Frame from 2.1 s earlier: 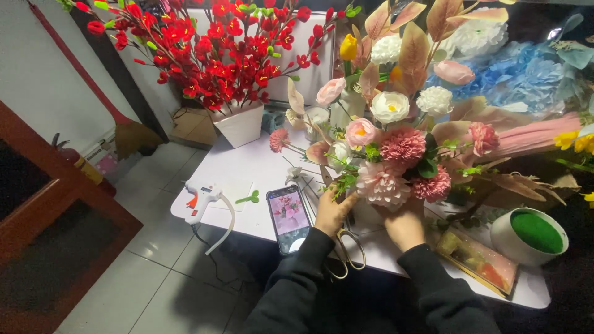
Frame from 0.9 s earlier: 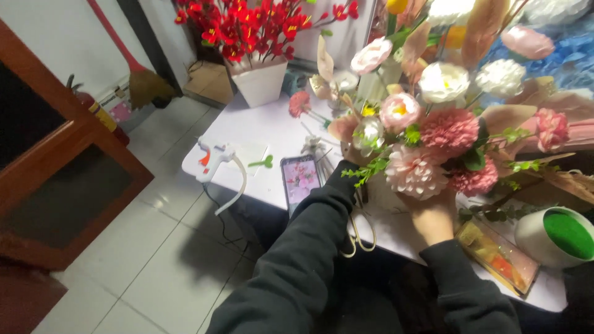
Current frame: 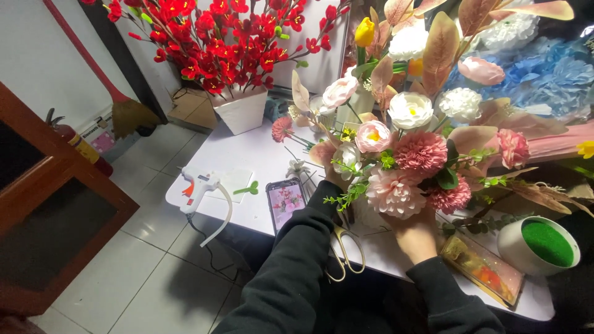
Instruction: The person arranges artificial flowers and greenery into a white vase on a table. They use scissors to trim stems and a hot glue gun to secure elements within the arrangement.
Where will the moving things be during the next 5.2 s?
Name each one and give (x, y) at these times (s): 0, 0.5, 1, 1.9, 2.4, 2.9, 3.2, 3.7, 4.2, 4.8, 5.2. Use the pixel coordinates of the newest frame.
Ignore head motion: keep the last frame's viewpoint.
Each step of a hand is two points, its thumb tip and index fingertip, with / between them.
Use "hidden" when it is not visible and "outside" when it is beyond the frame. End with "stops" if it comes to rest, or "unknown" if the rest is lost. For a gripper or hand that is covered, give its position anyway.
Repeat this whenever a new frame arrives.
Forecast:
white vase with flower arrangement: (375, 208) (374, 208) (373, 207) (378, 206) (381, 208) (386, 215) (384, 215) (381, 217) (382, 218) (380, 221) (385, 221)
bright green leafy sprig: (348, 197) (348, 197) (348, 197) (348, 197) (348, 197) (356, 199) (362, 195) (362, 195) (354, 204) (348, 187) (341, 187)
left hand: (333, 149)/(353, 141) (323, 147)/(353, 142) (324, 147)/(350, 142) (347, 158)/(347, 149) (364, 174)/(351, 157) (366, 211)/(359, 198) (370, 244)/(367, 229) (351, 249)/(353, 236) (368, 221)/(344, 192) (341, 198)/(336, 187) (339, 218)/(335, 208)
right hand: (374, 205)/(407, 181) (374, 205)/(409, 181) (372, 204)/(407, 179) (377, 203)/(413, 178) (377, 204)/(414, 178) (376, 214)/(413, 186) (374, 220)/(408, 191) (371, 222)/(405, 194) (372, 222)/(409, 193) (373, 222)/(413, 195) (385, 227)/(421, 205)

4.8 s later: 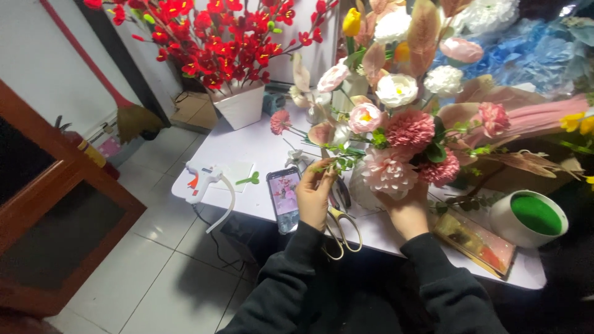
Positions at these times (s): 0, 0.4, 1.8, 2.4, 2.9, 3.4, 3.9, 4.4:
white vase with flower arrangement: (373, 189) (376, 189) (386, 184) stops
eucalyptus sprig: (466, 203) (466, 203) (469, 199) (474, 213) (375, 210) (340, 172) (326, 166) (337, 203)
left hand: (335, 168)/(330, 158) (335, 190)/(331, 180) (395, 193)/(360, 165) (371, 247)/(374, 238) (398, 268)/(391, 233) (381, 197)/(362, 183) (369, 182)/(357, 172) (377, 208)/(366, 199)
right hand: (367, 191)/(404, 164) (378, 195)/(412, 173) (431, 212)/(434, 207) (452, 224)/(451, 218) (429, 235)/(431, 246) (389, 190)/(390, 194) (384, 185)/(385, 191) (399, 209)/(406, 199)

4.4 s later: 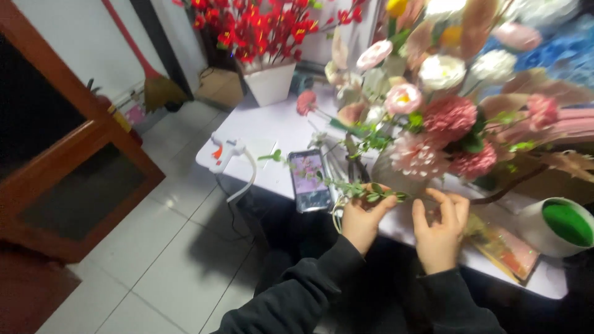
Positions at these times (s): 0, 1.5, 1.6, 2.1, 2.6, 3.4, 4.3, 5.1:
eucalyptus sprig: (355, 189) (329, 179) (331, 179) (353, 182) (361, 177) (392, 185) (402, 208) (402, 208)
left hand: (396, 197)/(386, 188) (367, 190)/(359, 180) (373, 192)/(365, 182) (391, 203)/(381, 184) (369, 189)/(366, 179) (376, 205)/(367, 180) (373, 178)/(362, 163) (391, 150)/(385, 136)
right hand: (418, 201)/(427, 192) (429, 214)/(442, 200) (425, 213)/(433, 200) (432, 215)/(431, 211) (448, 216)/(445, 213) (478, 218)/(476, 212) (465, 204)/(471, 204) (410, 134)/(411, 127)

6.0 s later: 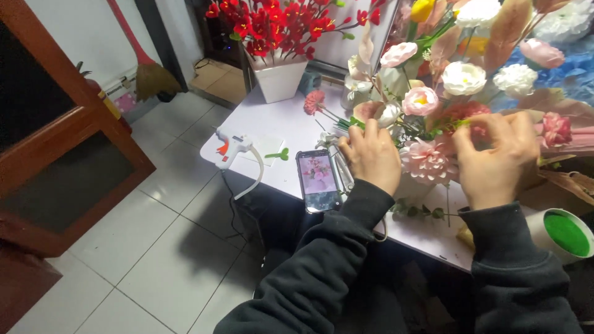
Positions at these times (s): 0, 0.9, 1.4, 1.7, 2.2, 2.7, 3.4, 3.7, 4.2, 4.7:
white vase with flower arrangement: (414, 179) (412, 178) (424, 177) (428, 186) (425, 185) (415, 181) (412, 179) (416, 178) (422, 179) (425, 179)
left hand: (382, 141)/(386, 141) (398, 187)/(386, 163) (412, 192)/(405, 162) (418, 199)/(411, 168) (411, 203)/(401, 175) (391, 196)/(384, 173) (397, 191)/(389, 168) (402, 192)/(392, 169) (402, 190)/(396, 168) (408, 187)/(395, 167)
right hand: (469, 123)/(470, 123) (420, 194)/(438, 192) (437, 163)/(447, 162) (437, 175)/(452, 170) (428, 192)/(442, 188) (413, 194)/(428, 191) (407, 187)/(425, 187) (406, 186)/(426, 186) (425, 206)/(446, 210) (502, 150)/(504, 146)

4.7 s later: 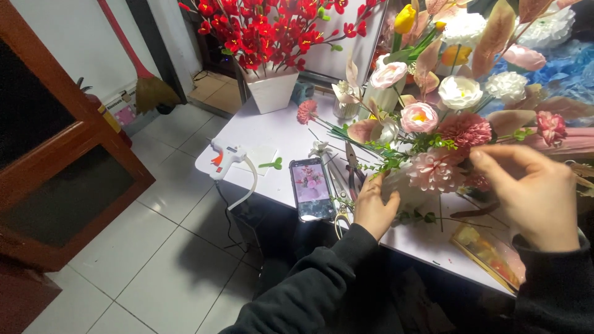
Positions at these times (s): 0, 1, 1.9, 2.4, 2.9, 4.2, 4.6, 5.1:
pale pink peony with yellow center: (419, 118) (419, 118) (419, 118) (419, 118) (419, 118) (418, 119) (407, 115) (406, 122)
bright green leafy sprig: (392, 160) (392, 160) (397, 162) (389, 164) (405, 168) (398, 173) stops
left hand: (394, 193)/(382, 174) (357, 159)/(358, 156) (410, 177)/(402, 169) (382, 174)/(373, 163) (399, 164)/(391, 150) (425, 136)/(386, 116) (411, 128)/(380, 105) (385, 134)/(381, 127)
right hand: (474, 156)/(476, 152) (413, 135)/(426, 130) (424, 202)/(424, 201) (416, 200)/(417, 206) unknown

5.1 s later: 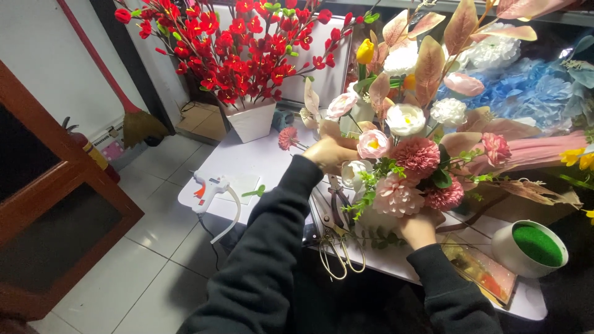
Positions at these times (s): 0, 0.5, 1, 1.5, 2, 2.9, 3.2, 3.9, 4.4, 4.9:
pale pink peony with yellow center: (373, 144) (360, 126) (337, 112) (345, 117) (364, 124) (357, 125) (330, 109) (347, 114) (354, 119) (363, 122)
left hand: (358, 156)/(355, 148) (370, 144)/(366, 142) (362, 127)/(356, 124) (363, 133)/(356, 135) (376, 143)/(366, 150) (370, 139)/(362, 148) (354, 126)/(351, 129) (368, 136)/(366, 139) (369, 136)/(367, 138) (375, 141)/(369, 142)

